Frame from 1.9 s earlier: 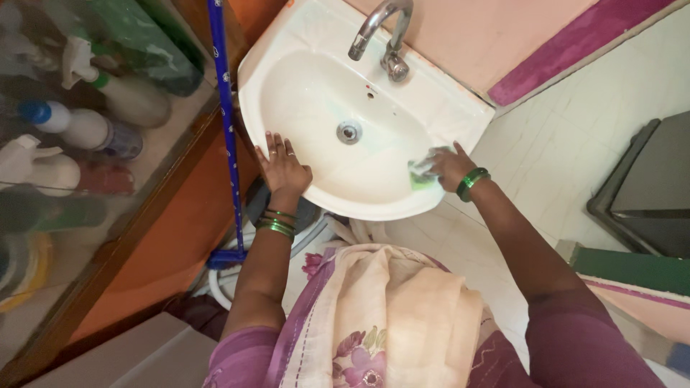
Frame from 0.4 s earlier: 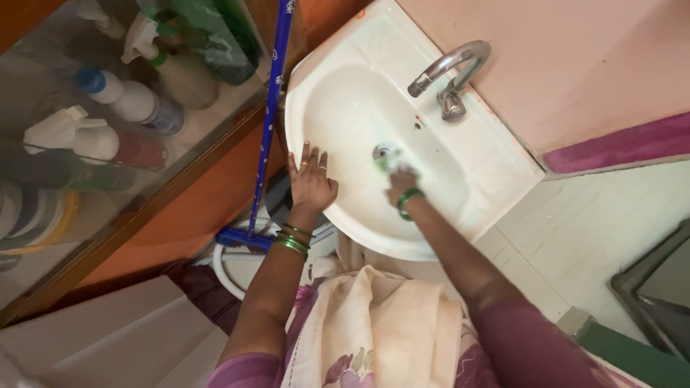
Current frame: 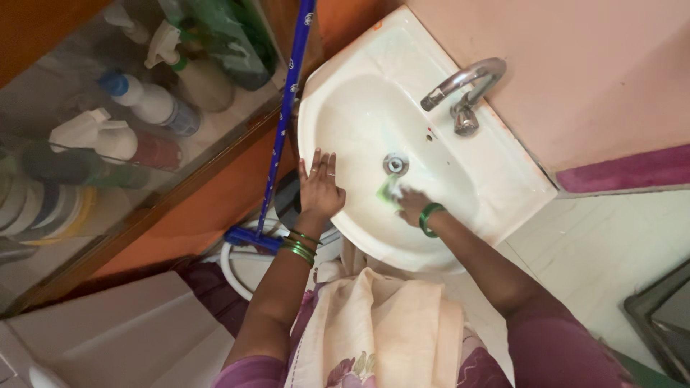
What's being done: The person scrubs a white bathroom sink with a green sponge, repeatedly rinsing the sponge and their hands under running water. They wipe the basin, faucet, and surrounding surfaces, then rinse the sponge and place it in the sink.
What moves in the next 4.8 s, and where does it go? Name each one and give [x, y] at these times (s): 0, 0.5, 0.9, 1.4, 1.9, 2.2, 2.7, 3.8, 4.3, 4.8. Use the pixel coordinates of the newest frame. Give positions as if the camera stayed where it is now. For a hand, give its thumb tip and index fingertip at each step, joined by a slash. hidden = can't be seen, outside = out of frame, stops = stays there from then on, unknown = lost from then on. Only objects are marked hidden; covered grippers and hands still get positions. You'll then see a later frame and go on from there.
green sponge: [390, 192] [398, 144] [350, 171] [354, 162] [384, 125] [358, 111] [365, 115] [330, 110] [360, 75] [397, 50]
right hand: [396, 214]/[391, 197] [390, 168]/[396, 147] [358, 201]/[352, 181] [363, 191]/[354, 174] [377, 162]/[379, 135] [360, 157]/[354, 128] [365, 146]/[364, 129] [348, 141]/[337, 121] [346, 103]/[348, 76] [377, 71]/[390, 46]

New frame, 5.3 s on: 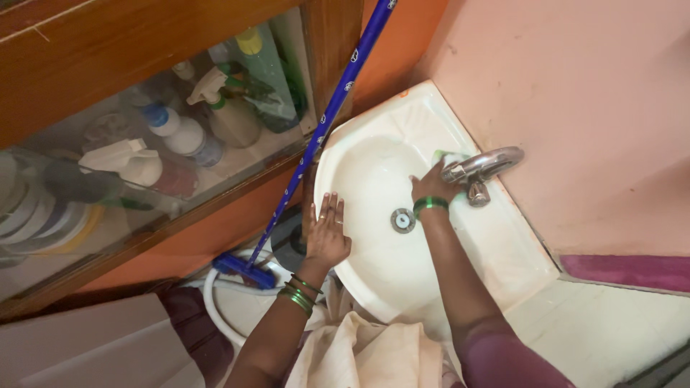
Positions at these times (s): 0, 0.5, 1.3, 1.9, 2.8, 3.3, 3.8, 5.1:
green sponge: [447, 165] [429, 114] [370, 135] [357, 249] [355, 223] [374, 266] [424, 295] [407, 273]
left hand: [344, 237]/[338, 199] [344, 237]/[338, 196] [347, 234]/[329, 199] [340, 236]/[323, 206] [341, 247]/[336, 208] [340, 237]/[332, 197] [370, 191]/[340, 159] [391, 273]/[393, 263]
right hand: [412, 178]/[446, 160] [383, 144]/[418, 105] [382, 147]/[368, 127] [377, 246]/[352, 243] [368, 233]/[355, 213] [387, 278]/[374, 256] [433, 306]/[432, 289] [404, 288]/[408, 244]

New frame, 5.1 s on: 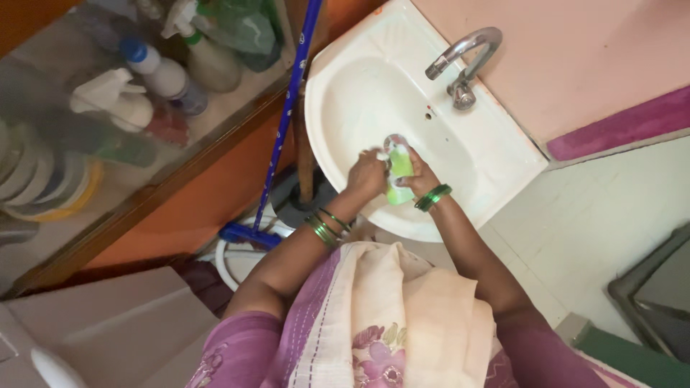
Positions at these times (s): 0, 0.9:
green sponge: [399, 172] [414, 110]
left hand: [385, 178]/[385, 169] [350, 174]/[340, 149]
right hand: [398, 184]/[395, 141] [419, 111]/[410, 101]

